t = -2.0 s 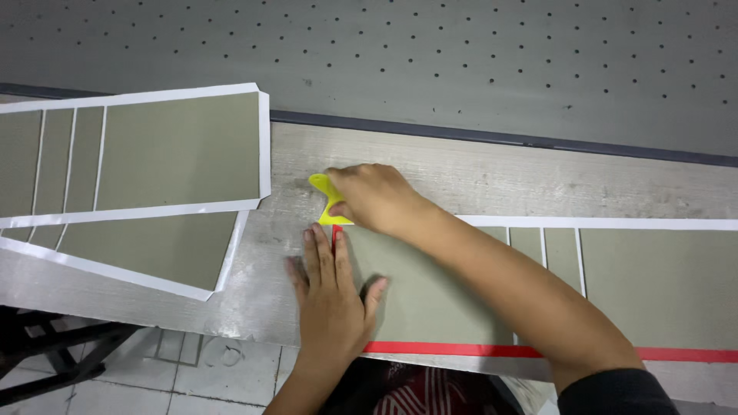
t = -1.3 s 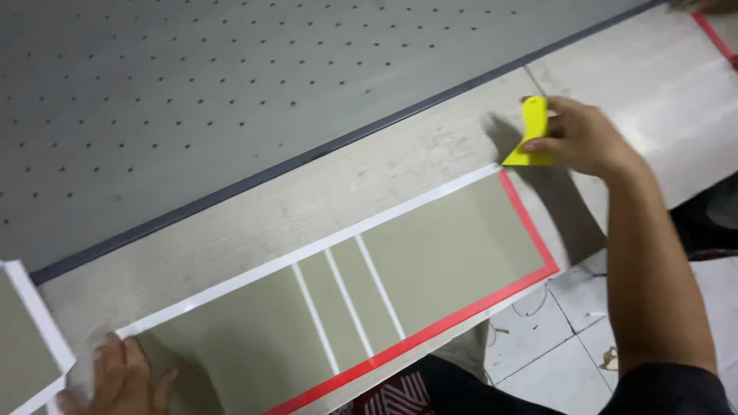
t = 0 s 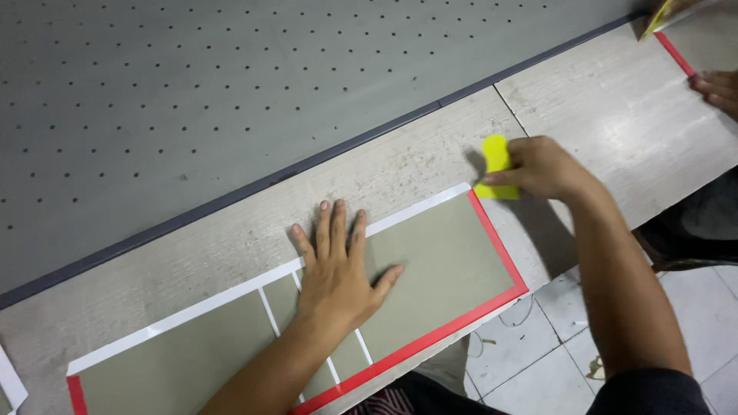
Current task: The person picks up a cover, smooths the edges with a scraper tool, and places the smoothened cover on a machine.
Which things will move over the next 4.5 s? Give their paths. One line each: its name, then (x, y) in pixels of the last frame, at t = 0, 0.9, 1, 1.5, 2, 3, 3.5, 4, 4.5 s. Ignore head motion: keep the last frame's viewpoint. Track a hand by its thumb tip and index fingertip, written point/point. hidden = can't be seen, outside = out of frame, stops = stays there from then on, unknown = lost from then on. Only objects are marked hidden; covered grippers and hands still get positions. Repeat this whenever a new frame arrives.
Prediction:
yellow plastic scraper: (497, 168) (454, 254) (437, 235) (427, 286) (390, 239) (334, 313) (268, 299) (244, 345) (244, 362)
red cover with grey board lining: (314, 325) (312, 329) (314, 331) (317, 337) (311, 341) (309, 338) (307, 341) (302, 342) (296, 347)
left hand: (402, 268)/(360, 212) (373, 265)/(378, 239) (372, 260)/(376, 239) (352, 307)/(338, 244) (300, 315)/(290, 277) (243, 323)/(240, 286) (184, 371)/(192, 324) (183, 367)/(193, 324) (155, 380)/(144, 334)
right hand: (493, 186)/(503, 172) (461, 260)/(431, 258) (442, 232)/(410, 230) (423, 286)/(402, 285) (397, 235)/(368, 239) (340, 316)/(305, 322) (284, 303)/(245, 308) (262, 339)/(220, 352) (266, 356)/(218, 370)

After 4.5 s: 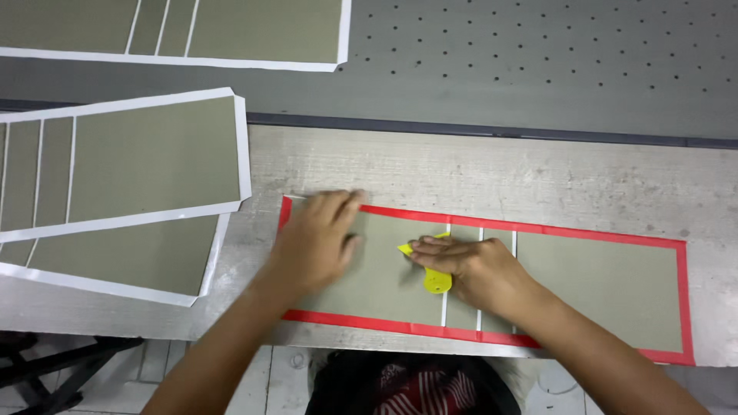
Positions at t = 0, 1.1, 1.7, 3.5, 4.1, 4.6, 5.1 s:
yellow plastic scraper: (434, 265) (310, 228) (446, 211) outside (636, 61) (666, 56) (660, 44)
red cover with grey board lining: (480, 279) (446, 280) (484, 277) outside outside stops
red cover with grey board lining: (164, 25) (164, 25) (164, 25) (164, 25) (164, 25) outside outside
left hand: (352, 238)/(360, 199) (307, 227)/(289, 217) (320, 245)/(325, 202) (411, 194)/(408, 152) (328, 89)/(309, 72) (321, 45)/(280, 46) (340, 29)/(300, 16)
right hand: (451, 271)/(413, 259) (324, 230)/(314, 230) (433, 220)/(458, 226) outside (640, 80)/(640, 62) (665, 79)/(665, 72) (666, 78)/(672, 50)

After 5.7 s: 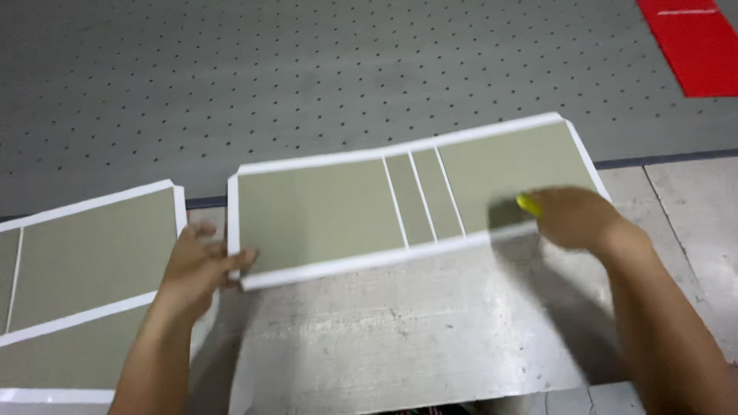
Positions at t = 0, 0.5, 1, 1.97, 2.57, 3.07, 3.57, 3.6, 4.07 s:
yellow plastic scraper: (529, 205) (658, 316) outside (615, 249) (318, 327) (423, 305) (323, 367) (326, 368) (347, 370)
red cover with grey board lining: (422, 197) (519, 307) (585, 284) (633, 226) (715, 266) stops
red cover with grey board lining: (63, 360) (63, 360) (63, 360) (63, 360) (65, 367) (212, 362) (242, 341) (245, 341) (167, 337)
red cover with grey board lining: (75, 265) (75, 265) (75, 265) (6, 288) outside outside (56, 315) (52, 316) (20, 337)
left hand: (254, 254)/(219, 229) (346, 329)/(304, 291) (497, 393)/(509, 344) (194, 267)/(149, 248) (170, 367)/(133, 320) (261, 322)/(254, 276) (110, 277)/(88, 248) (103, 279)/(79, 252) (7, 299)/outside
right hand: (555, 215)/(521, 197) (668, 339)/(657, 327) (625, 382)/(602, 339) (596, 257)/(601, 243) (332, 332)/(312, 313) (414, 308)/(403, 291) (337, 358)/(299, 342) (340, 358)/(302, 343) (372, 370)/(326, 347)

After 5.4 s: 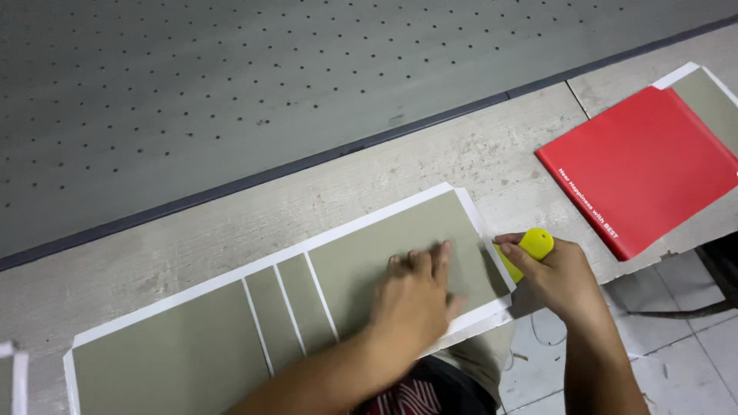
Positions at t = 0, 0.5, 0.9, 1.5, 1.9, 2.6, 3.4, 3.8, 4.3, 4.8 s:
yellow plastic scraper: (525, 250) (431, 271) (445, 306) (428, 231) (487, 260) (589, 386) (385, 320) (528, 264) (608, 291) (538, 188)
red cover with grey board lining: (291, 311) (293, 316) (290, 316) (293, 322) (294, 319) (338, 315) (260, 249) (329, 296) (324, 318) (336, 304)
left hand: (467, 304)/(444, 248) (440, 237)/(467, 208) (417, 225)/(452, 191) (403, 220)/(428, 164) (435, 234)/(468, 209) (487, 187)/(464, 149) (26, 134)/(34, 140) (220, 312)/(201, 273) (469, 340)/(482, 288) (473, 260)/(471, 252)
right hand: (502, 243)/(501, 242) (458, 281)/(448, 249) (461, 312)/(454, 286) (448, 227)/(437, 212) (474, 251)/(452, 244) (561, 373)/(538, 363) (403, 321)/(382, 290) (506, 267)/(490, 256) (607, 272)/(594, 267) (523, 193)/(541, 220)

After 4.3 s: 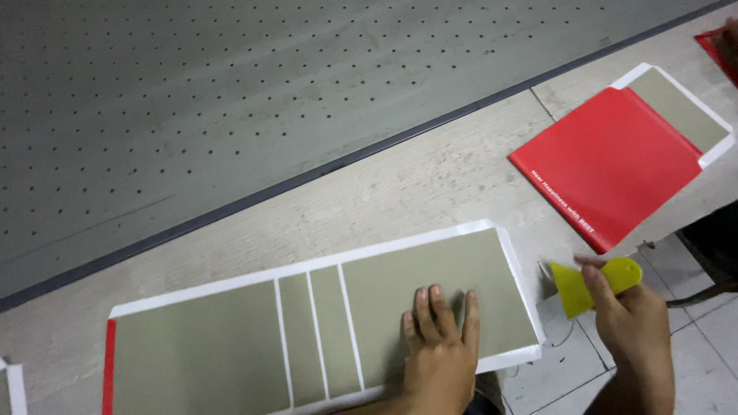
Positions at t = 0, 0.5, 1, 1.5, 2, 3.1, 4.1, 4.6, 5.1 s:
yellow plastic scraper: (592, 284) (516, 189) (551, 276) (469, 218) (510, 275) (66, 348) (489, 183) (475, 184) (452, 182)
red cover with grey board lining: (317, 334) (328, 319) (328, 325) (327, 319) (329, 319) (256, 342) (301, 340) (304, 330) (300, 331)
left hand: (463, 344)/(470, 291) (460, 264)/(457, 256) (451, 251)/(443, 254) (423, 226)/(433, 223) (433, 245)/(440, 242) (141, 401)/(56, 413) (290, 331)/(274, 277) (407, 273)/(377, 213) (406, 272)/(377, 221)
right hand: (588, 265)/(576, 261) (502, 195)/(522, 220) (514, 285)/(513, 275) (455, 236)/(447, 223) (524, 283)/(485, 259) (60, 370)/(92, 345) (483, 199)/(492, 190) (470, 200)/(494, 188) (447, 203)/(457, 200)

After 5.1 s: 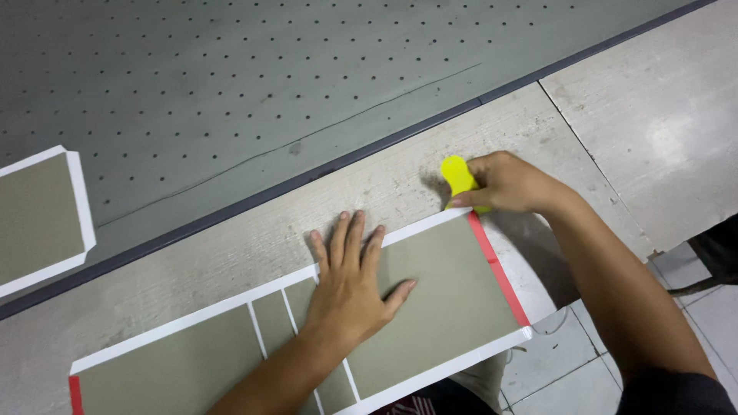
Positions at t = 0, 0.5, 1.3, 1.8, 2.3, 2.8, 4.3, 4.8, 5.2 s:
yellow plastic scraper: (461, 182) (481, 250) (437, 294) (390, 283) (356, 330) (356, 315) (215, 322) (206, 379) (207, 358)
red cover with grey board lining: (302, 349) (300, 353) (298, 359) (301, 363) (296, 365) (295, 368) (283, 375) (280, 379) (279, 381)
left hand: (413, 283)/(381, 227) (380, 278)/(389, 244) (347, 316)/(319, 270) (315, 319)/(314, 278) (299, 320)/(305, 287) (252, 355)/(233, 317) (180, 376)/(177, 337) (147, 392)/(163, 339) (118, 403)/(116, 360)
right hand: (455, 205)/(466, 202) (492, 255)/(448, 247) (454, 292)/(410, 286) (399, 292)/(367, 286) (373, 331)/(335, 326) (367, 320)/(327, 314) (233, 333)/(202, 333) (225, 367)/(189, 371) (224, 361)/(207, 357)

